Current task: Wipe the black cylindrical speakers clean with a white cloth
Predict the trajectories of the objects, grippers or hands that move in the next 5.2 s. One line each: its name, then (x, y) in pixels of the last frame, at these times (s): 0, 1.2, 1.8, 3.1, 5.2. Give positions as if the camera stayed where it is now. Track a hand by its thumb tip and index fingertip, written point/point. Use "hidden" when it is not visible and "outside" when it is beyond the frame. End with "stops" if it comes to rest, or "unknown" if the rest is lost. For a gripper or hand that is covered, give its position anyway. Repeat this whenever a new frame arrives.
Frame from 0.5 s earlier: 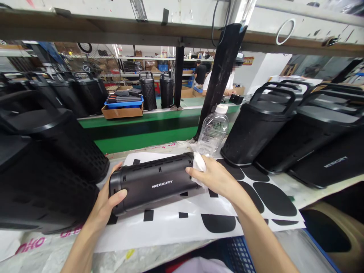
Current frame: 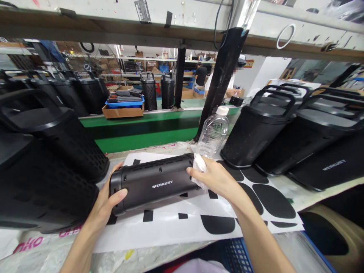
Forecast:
black cylindrical speaker with handle: (155, 183) (155, 183) (155, 182) (155, 182) (175, 177)
white cloth: (199, 167) (200, 168) (198, 168) (198, 169) (246, 174)
left hand: (126, 184)/(119, 163) (126, 184)/(120, 163) (126, 183)/(119, 163) (126, 184)/(118, 163) (144, 208)/(127, 165)
right hand: (190, 168)/(196, 171) (191, 169)/(198, 175) (189, 168)/(199, 176) (191, 170)/(202, 179) (251, 171)/(240, 172)

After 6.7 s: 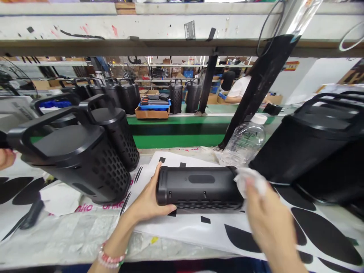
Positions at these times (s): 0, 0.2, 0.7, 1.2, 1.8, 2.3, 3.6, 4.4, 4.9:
black cylindrical speaker with handle: (200, 188) (204, 189) (196, 187) (203, 192) (210, 192) (202, 193) (211, 193) stops
white cloth: (250, 182) (199, 181) (241, 181) (265, 205) (178, 175) (204, 185) (183, 201) (186, 207) (184, 205)
left hand: (173, 205)/(159, 163) (172, 206)/(159, 164) (171, 202)/(160, 163) (172, 204)/(160, 165) (166, 200)/(162, 165) (170, 208)/(162, 166) (173, 216)/(164, 166) stops
right hand: (244, 184)/(240, 176) (179, 190)/(177, 171) (229, 180)/(223, 170) (268, 194)/(261, 197) (158, 193)/(163, 174) (202, 174)/(201, 168) (180, 181)/(166, 180) (175, 184)/(165, 185) (177, 184)/(166, 186)

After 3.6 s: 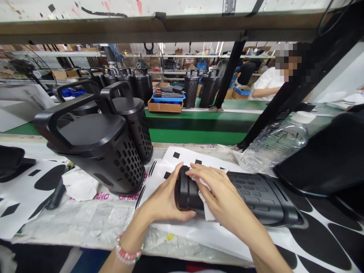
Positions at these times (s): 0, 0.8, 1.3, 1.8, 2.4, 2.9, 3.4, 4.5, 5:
black cylindrical speaker with handle: (236, 197) (237, 199) (237, 199) (237, 198) (237, 196) (233, 202) (232, 197) (291, 261) (264, 240)
white cloth: (207, 203) (210, 210) (208, 208) (210, 210) (208, 199) (182, 180) hidden hidden outside
left hand: (191, 215)/(181, 162) (191, 216)/(182, 162) (192, 217)/(181, 162) (192, 217)/(181, 162) (193, 219)/(179, 163) (189, 216)/(188, 171) (197, 211)/(178, 157) (269, 249)/(314, 204) (251, 250)/(260, 187)
right hand: (203, 181)/(187, 179) (196, 183)/(185, 184) (199, 184)/(186, 184) (201, 186)/(186, 188) (199, 185)/(189, 174) (181, 187)/(178, 175) unknown

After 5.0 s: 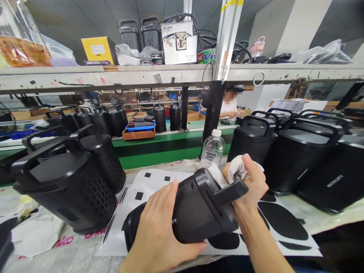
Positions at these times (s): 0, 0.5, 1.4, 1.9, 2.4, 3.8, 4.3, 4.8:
black cylindrical speaker with handle: (182, 215) (160, 190) (153, 195) (152, 197) (169, 204) hidden (165, 155) (153, 138)
white cloth: (234, 170) (196, 154) (177, 172) (198, 199) (218, 194) hidden (187, 152) (153, 148)
left hand: (192, 234)/(176, 180) (171, 192)/(145, 152) (164, 188)/(134, 155) (161, 185)/(131, 156) (173, 217)/(187, 222) unknown
right hand: (243, 153)/(234, 173) (199, 139)/(184, 146) (173, 182)/(160, 169) (205, 178)/(200, 190) (218, 180)/(208, 178) unknown

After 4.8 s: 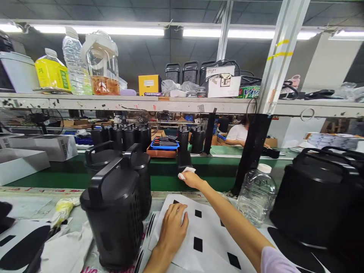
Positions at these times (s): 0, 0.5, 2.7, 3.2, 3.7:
white cloth: (185, 174) (286, 171) (339, 165) stops
black cylindrical speaker with handle: (304, 199) (304, 199) (313, 192) (323, 193) (321, 194)
left hand: (183, 213)/(190, 208) (205, 240)/(207, 233) unknown
right hand: (177, 172)/(179, 172) (303, 153)/(300, 154) (312, 160)/(339, 174) (319, 160)/(343, 173) (312, 160)/(339, 171)

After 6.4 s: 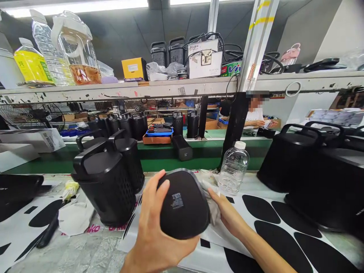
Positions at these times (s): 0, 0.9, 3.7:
white cloth: (212, 199) (166, 201) (271, 151)
black cylindrical speaker with handle: (185, 203) (200, 202) (198, 204)
clear plastic bottle with white cap: (233, 169) (233, 169) (247, 168)
left hand: (189, 219)/(162, 181) (154, 201)/(159, 194) (160, 208)/(156, 191)
right hand: (211, 184)/(205, 185) (164, 221)/(156, 198) (261, 146)/(266, 158)

